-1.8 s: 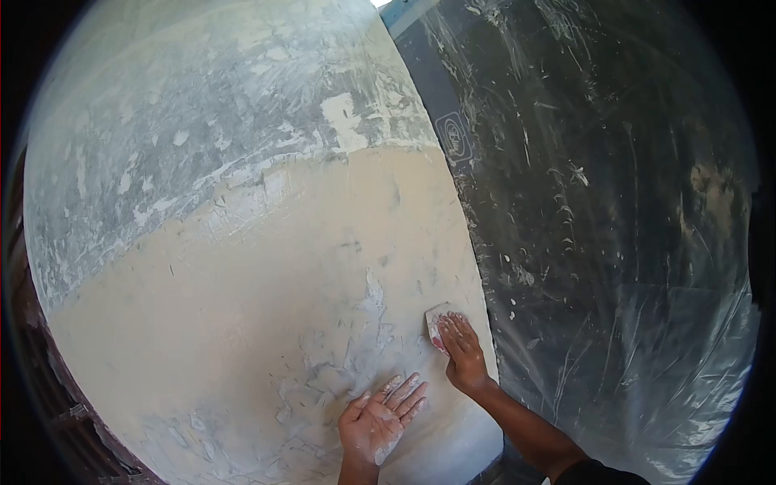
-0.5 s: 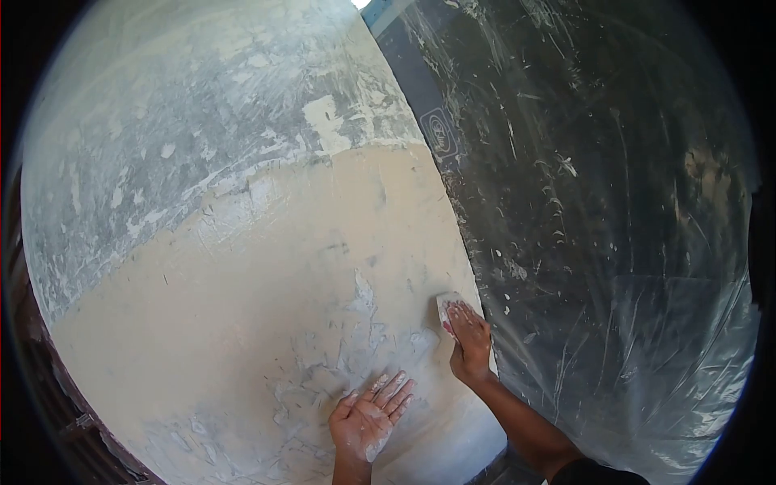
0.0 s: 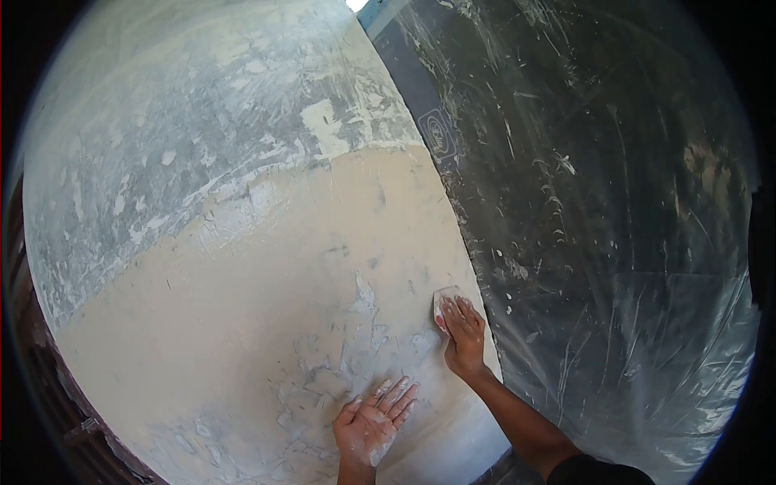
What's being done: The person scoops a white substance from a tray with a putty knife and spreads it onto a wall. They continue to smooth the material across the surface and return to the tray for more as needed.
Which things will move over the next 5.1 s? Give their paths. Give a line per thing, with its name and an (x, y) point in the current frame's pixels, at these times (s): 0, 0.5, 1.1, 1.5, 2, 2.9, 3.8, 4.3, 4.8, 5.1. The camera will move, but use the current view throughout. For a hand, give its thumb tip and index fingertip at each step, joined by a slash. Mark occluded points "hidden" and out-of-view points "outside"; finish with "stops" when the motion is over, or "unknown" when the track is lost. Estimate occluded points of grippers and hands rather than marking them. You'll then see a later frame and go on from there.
red putty-covered scraper: (449, 309) (430, 202) (433, 208) (444, 207) (436, 209) (432, 228) (432, 319) (438, 384) (417, 326) (436, 260)
left hand: (356, 401)/(393, 381) (365, 402)/(401, 382) (378, 399)/(414, 380) (378, 399)/(414, 380) (356, 404)/(396, 386) (325, 414)/(360, 393) (339, 411)/(375, 393) (344, 410)/(379, 391) (338, 411)/(372, 390) (324, 410)/(357, 393)
right hand: (452, 329)/(444, 306) (439, 228)/(424, 198) (441, 236)/(432, 201) (450, 229)/(449, 197) (436, 226)/(440, 204) (438, 253)/(433, 214) (441, 333)/(429, 309) (449, 397)/(434, 386) (423, 348)/(412, 324) (440, 289)/(437, 253)

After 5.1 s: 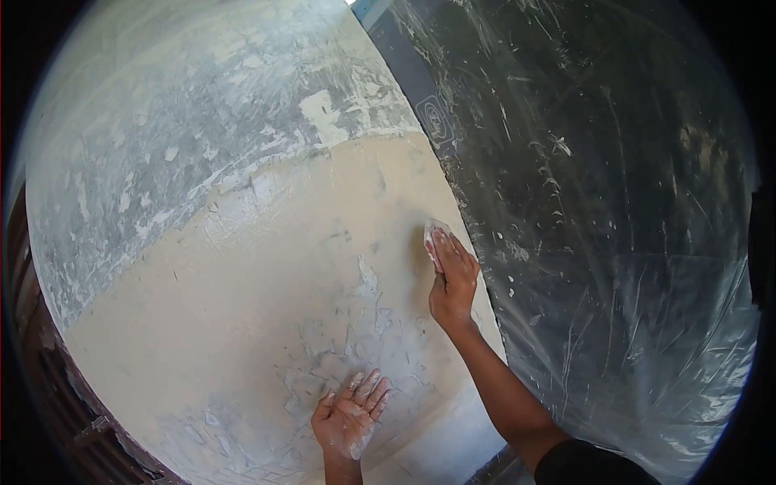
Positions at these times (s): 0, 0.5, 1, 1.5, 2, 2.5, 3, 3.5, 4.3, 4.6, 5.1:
red putty-covered scraper: (436, 242) (402, 177) (395, 344) (393, 288) (395, 200) (375, 159) (442, 357) (425, 243) (435, 385) (406, 151) (433, 377)
left hand: (330, 394)/(362, 377) (315, 405)/(344, 385) (311, 409)/(341, 391) (322, 411)/(353, 391) (335, 413)/(365, 392) (334, 410)/(365, 389) (339, 407)/(370, 388) (331, 412)/(362, 390) (326, 412)/(357, 393) (326, 406)/(358, 386) (336, 413)/(366, 396)
right hand: (441, 271)/(437, 235) (414, 200)/(401, 163) (412, 363)/(391, 345) (408, 312)/(384, 290) (409, 222)/(390, 195) (392, 176)/(370, 151) (455, 367)/(438, 363) (454, 260)/(421, 256) (447, 402)/(431, 394) (417, 171)/(402, 143) (448, 394)/(432, 387)

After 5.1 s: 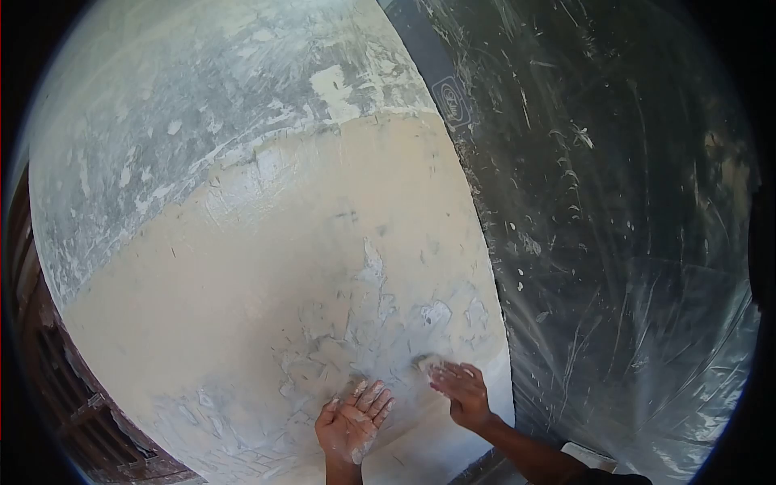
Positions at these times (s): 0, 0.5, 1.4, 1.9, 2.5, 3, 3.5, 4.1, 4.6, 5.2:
red putty-covered scraper: (434, 369) (424, 380) (442, 168) (430, 382) (417, 408) (411, 367) (411, 326) (407, 337) (417, 233) outside
left hand: (332, 400)/(364, 385) (326, 405)/(357, 390) (309, 404)/(339, 389) (312, 408)/(341, 392) (315, 406)/(345, 390) (321, 402)/(354, 388) (323, 401)/(355, 386) (311, 403)/(341, 388) (313, 408)/(344, 393) outside
right hand: (448, 387)/(432, 380) (434, 399)/(420, 387) (445, 191)/(439, 160) (444, 399)/(429, 392) (428, 423)/(413, 414) (420, 387)/(403, 371) (416, 349)/(404, 327) (414, 358)/(398, 338) (425, 267)/(412, 239) outside

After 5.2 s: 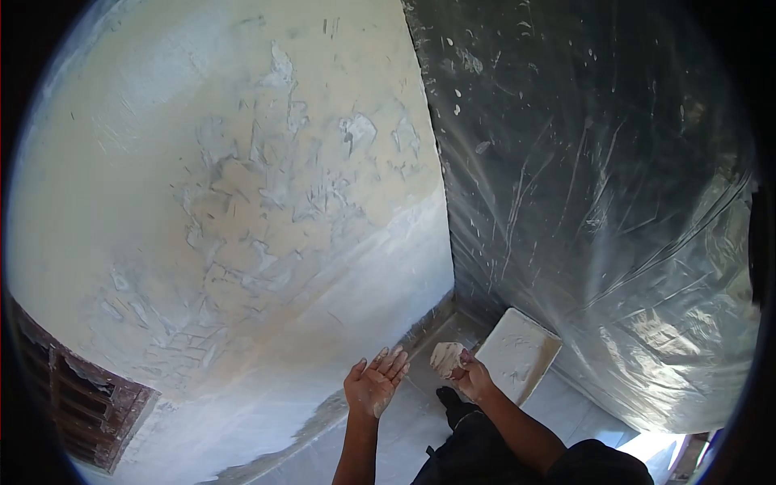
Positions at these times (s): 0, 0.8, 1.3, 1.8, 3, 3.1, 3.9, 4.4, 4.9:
red putty-covered scraper: (449, 359) (531, 392) (523, 385) (518, 402) (537, 374) (539, 371) (521, 360) (210, 344) (76, 359)
left hand: (363, 361)/(385, 349) (496, 412)/(508, 414) (493, 418)/(507, 413) (492, 419)/(506, 412) (481, 412)/(491, 401) (484, 410)/(492, 400) (442, 394)/(457, 376) (193, 419)/(206, 385) (101, 411)/(92, 390)
right hand: (459, 362)/(449, 348) (535, 404)/(526, 398) (528, 385)/(521, 384) (521, 398)/(517, 401) (546, 374)/(537, 362) (547, 373)/(538, 359) (536, 366)/(522, 341) (224, 361)/(216, 318) (89, 360)/(71, 358)

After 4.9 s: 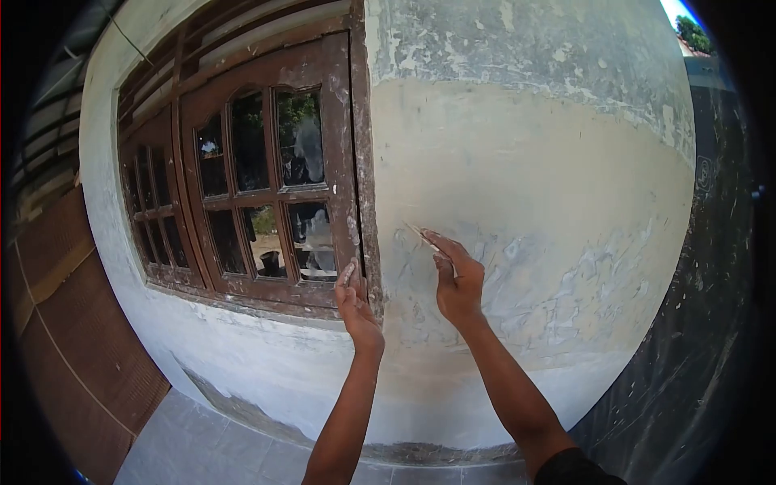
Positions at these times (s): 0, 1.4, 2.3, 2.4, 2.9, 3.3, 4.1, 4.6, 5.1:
red putty-covered scraper: (427, 241) (422, 259) (415, 285) (410, 246) (405, 252) (378, 309) (358, 282) (403, 286) (402, 272)
left hand: (345, 288)/(348, 265) (361, 304)/(367, 270) (363, 304)/(368, 273) (360, 303)/(365, 274) (341, 308)/(349, 279) (330, 308)/(341, 280) (299, 305)/(310, 279) stops
right hand: (440, 258)/(428, 236) (418, 282)/(411, 253) (409, 309)/(397, 285) (405, 278)/(391, 252) (391, 287)/(380, 261) (366, 330)/(364, 308) (348, 299)/(348, 277) (389, 298)/(397, 280) (388, 285)/(392, 264)

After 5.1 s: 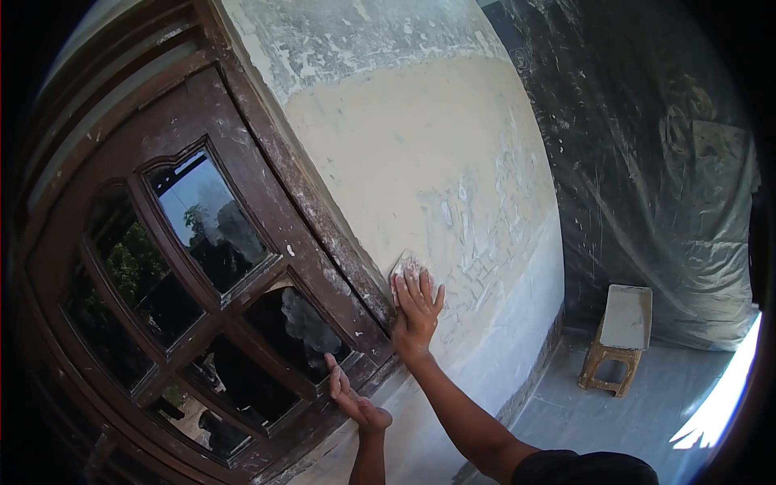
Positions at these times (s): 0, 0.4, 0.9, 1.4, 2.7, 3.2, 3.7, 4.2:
red putty-covered scraper: (409, 278) (420, 282) (407, 313) (389, 364) (405, 301) (421, 318) (466, 238) (468, 240)
right hand: (403, 303)/(397, 278) (417, 307)/(414, 284) (405, 340)/(398, 318) (400, 381)/(389, 372) (404, 323)/(398, 305) (421, 339)/(416, 324) (485, 245)/(478, 231) (479, 249)/(483, 226)

